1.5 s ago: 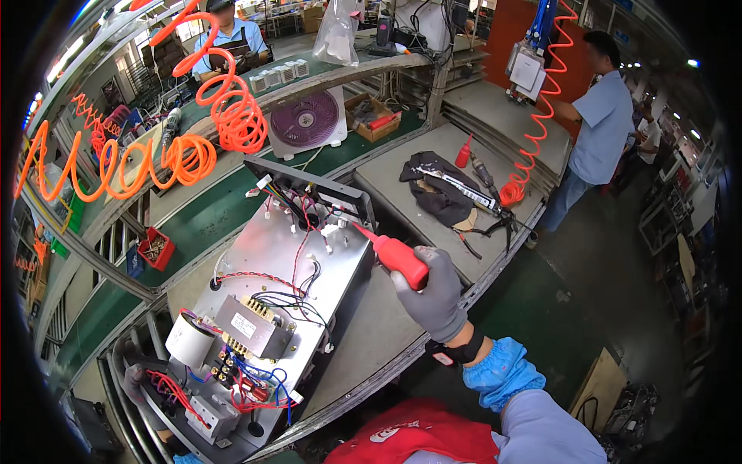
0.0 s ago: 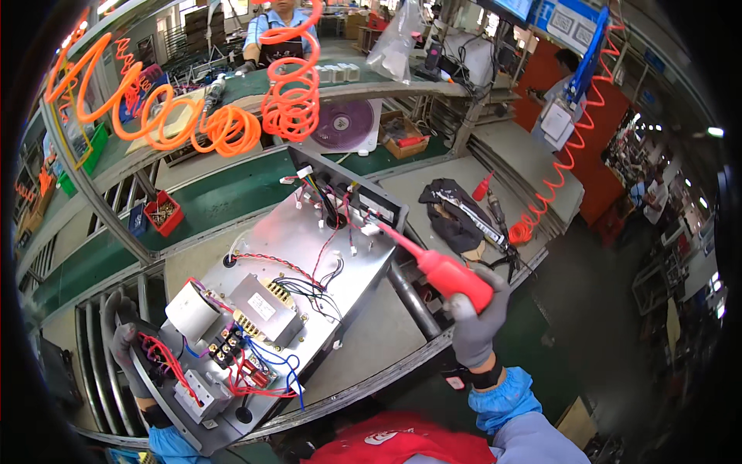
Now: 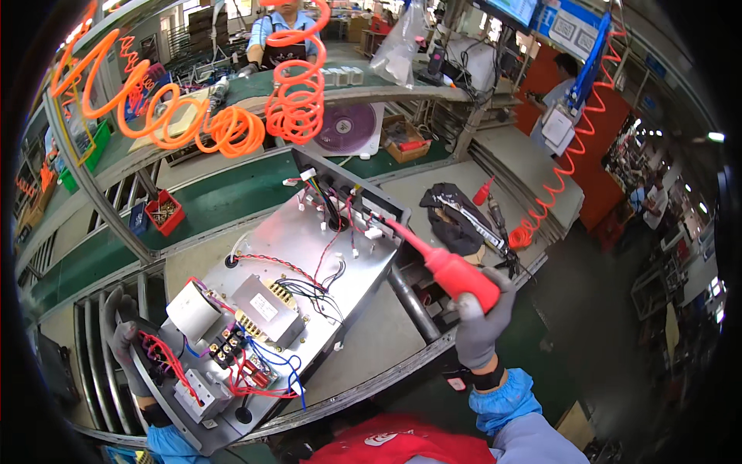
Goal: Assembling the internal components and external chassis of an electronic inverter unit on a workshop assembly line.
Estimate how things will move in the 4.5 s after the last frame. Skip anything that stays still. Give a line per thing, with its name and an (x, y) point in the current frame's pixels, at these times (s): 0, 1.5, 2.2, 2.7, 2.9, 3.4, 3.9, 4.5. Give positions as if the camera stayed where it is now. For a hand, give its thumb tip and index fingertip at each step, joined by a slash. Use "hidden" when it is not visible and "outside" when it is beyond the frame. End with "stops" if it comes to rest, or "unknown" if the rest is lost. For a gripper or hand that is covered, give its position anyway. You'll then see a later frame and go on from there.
red squeeze bottle with long nozzle: (458, 276) (370, 156) (347, 176) (340, 179) (336, 178) (369, 202) (346, 204) (350, 203)
left hand: (126, 323)/(111, 292) (165, 379)/(142, 351) (163, 386)/(147, 359) (168, 386)/(147, 359) (167, 386)/(148, 361) (162, 387)/(146, 360) (171, 392)/(148, 364) (165, 388)/(146, 362)
right hand: (465, 294)/(491, 266) (377, 158)/(385, 127) (350, 180)/(352, 154) (344, 186)/(339, 159) (343, 182)/(337, 157) (382, 214)/(384, 176) (350, 212)/(348, 187) (356, 212)/(352, 189)

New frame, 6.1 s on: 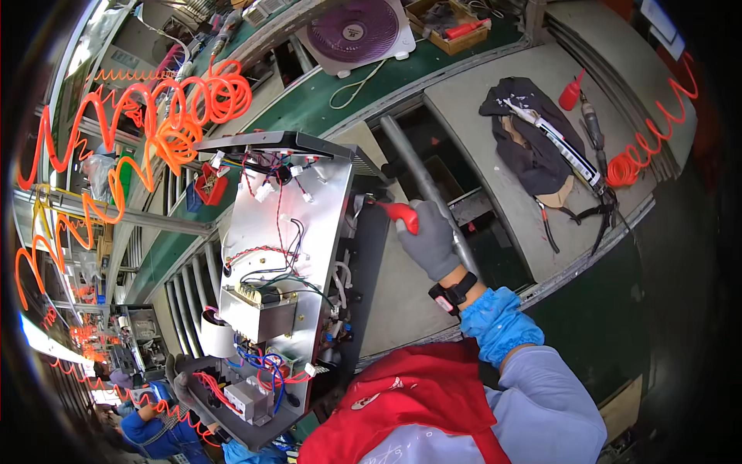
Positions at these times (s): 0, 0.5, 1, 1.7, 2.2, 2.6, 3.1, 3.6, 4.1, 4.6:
open metal inverter chassis: (278, 290) (274, 295) (267, 298) (261, 303) (271, 271) (271, 271) (271, 271) (271, 271) (271, 271) (279, 286)
red squeeze bottle with long nozzle: (401, 215) (417, 258) (389, 298) (380, 293) (454, 273) (493, 313) (490, 302) (492, 295) (490, 214) (439, 301)
left hand: (186, 363)/(180, 349) (186, 376)/(182, 363) (184, 382)/(180, 369) (176, 373)/(172, 360) (423, 245)/(389, 202) (384, 201)/(345, 198) (381, 200)/(344, 186) (387, 200)/(353, 195) (440, 381)/(431, 346) (179, 358)/(181, 340)
right hand: (399, 224)/(410, 206) (423, 258)/(435, 239) (395, 299)/(401, 279) (385, 296)/(393, 274) (466, 275)/(474, 262) (511, 314)/(515, 305) (508, 303)/(514, 292) (510, 297)/(514, 286) (516, 235)/(501, 213) (424, 384)/(437, 326)

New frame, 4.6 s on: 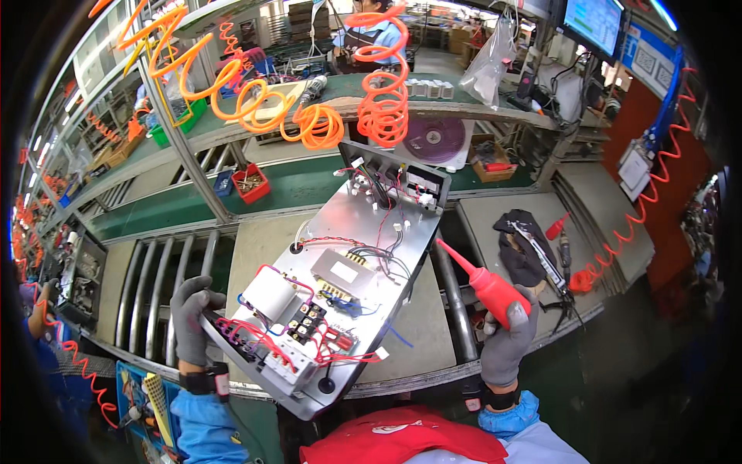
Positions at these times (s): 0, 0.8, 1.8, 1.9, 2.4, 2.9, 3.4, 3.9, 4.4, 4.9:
open metal inverter chassis: (334, 284) (350, 293) (379, 276) (379, 279) (371, 283) (380, 284) (344, 281) stops
red squeeze bottle with long nozzle: (496, 295) (345, 373) (310, 241) (338, 244) (479, 271) (586, 320) (564, 282) (576, 286) stops
caulking gun with sealant tube: (547, 264) (547, 264) (547, 264) (547, 264) (547, 264) (547, 264) (547, 264) (547, 264) (549, 258) (604, 243)
left hand: (203, 296)/(208, 283) (265, 400)/(251, 381) (367, 424)/(372, 402) (367, 422)/(374, 400) (364, 419)/(357, 397) (356, 422)/(353, 400) (302, 404)/(283, 387) (272, 410)/(251, 391) (238, 399)/(239, 374) (454, 371)/(443, 354)
right hand: (520, 302)/(513, 287) (443, 393)/(482, 363) (393, 238)/(411, 189) (398, 235)/(423, 189) (529, 264)/(525, 231) (617, 320)/(615, 316) (549, 294)/(558, 291) (551, 321)/(566, 311) (569, 304)/(570, 303) (619, 280)/(607, 287)

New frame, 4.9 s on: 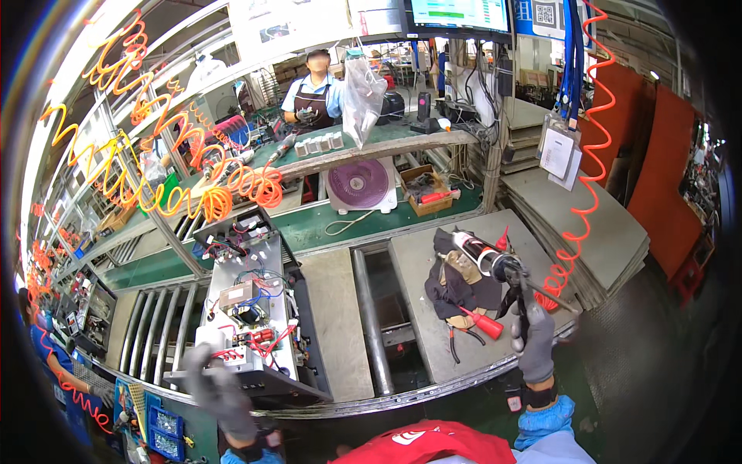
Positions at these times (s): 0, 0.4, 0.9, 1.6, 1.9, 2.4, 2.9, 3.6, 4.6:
caulking gun with sealant tube: (492, 261) (423, 296) (353, 296) (312, 252) (310, 250) (308, 243) (308, 244) (321, 247) (326, 262)
left hand: (216, 365)/(203, 347) (369, 253)/(388, 249) (297, 251)/(316, 257) (268, 218)/(278, 221) (265, 216)/(273, 221) (263, 215)/(270, 216) (263, 216)/(270, 218) (274, 217)/(285, 218) (284, 228)/(291, 231)
right hand: (535, 304)/(520, 314) (480, 381)/(482, 360) (422, 363)/(397, 327) (364, 298)/(347, 281) (357, 294)/(340, 278) (356, 284)/(346, 275) (354, 283)/(349, 279) (368, 304)/(363, 291) (361, 309)/(357, 297)

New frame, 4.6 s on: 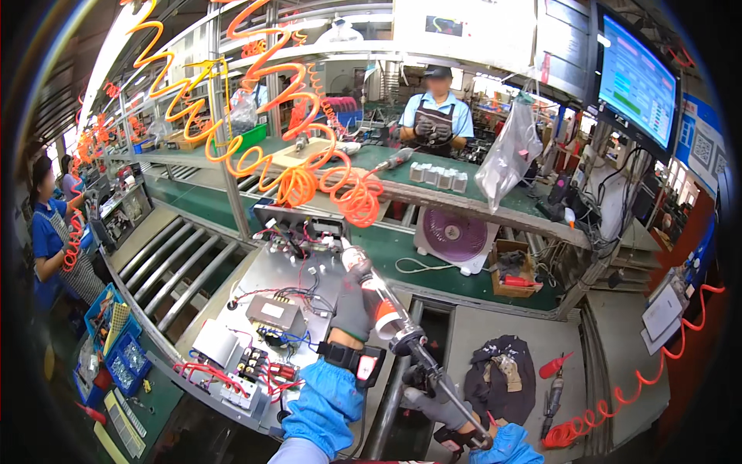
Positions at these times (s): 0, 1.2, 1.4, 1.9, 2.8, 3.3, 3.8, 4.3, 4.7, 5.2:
caulking gun with sealant tube: (392, 319) (385, 295) (388, 301) (389, 315) (376, 323) (382, 322) (441, 360) (532, 410) (522, 405) (522, 405)
left hand: (366, 263)/(372, 269) (350, 251)/(353, 255) (350, 252)/(354, 258) (365, 261)/(370, 268) (365, 266)/(376, 277) (365, 270)/(371, 276) (424, 317)/(429, 325) (424, 445)/(423, 440) outside/(299, 449) (206, 393)/(201, 383)
right hand: (405, 392)/(408, 376) (408, 372)/(408, 354) (410, 375)/(409, 364) (411, 387)/(414, 376) (403, 393)/(406, 382) (400, 390)/(403, 379) (499, 441)/(484, 419) (542, 463)/outside (541, 451)/(529, 453) (354, 463)/(359, 443)

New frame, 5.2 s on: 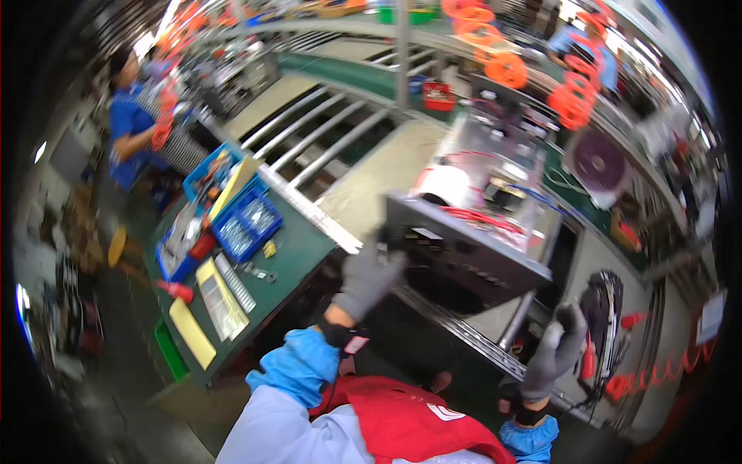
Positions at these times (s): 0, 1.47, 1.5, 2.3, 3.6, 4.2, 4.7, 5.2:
thin metal tweezers: hidden (242, 272) (243, 273) (249, 265) (505, 287) (511, 295) (389, 365) (230, 305)
left hand: (395, 253)/(383, 242) (254, 294)/(246, 277) (255, 294)/(246, 277) (252, 295)/(253, 288) (471, 249)/(493, 236) (505, 272)/(502, 222) (309, 354)/(307, 347) (235, 317)/(224, 304)
right hand: (556, 331)/(567, 310) (247, 275)/(248, 279) (248, 276)/(249, 279) (251, 272)/(254, 268) (501, 307)/(509, 289) (504, 316)/(514, 300) (394, 376)/(392, 366) (234, 307)/(239, 308)

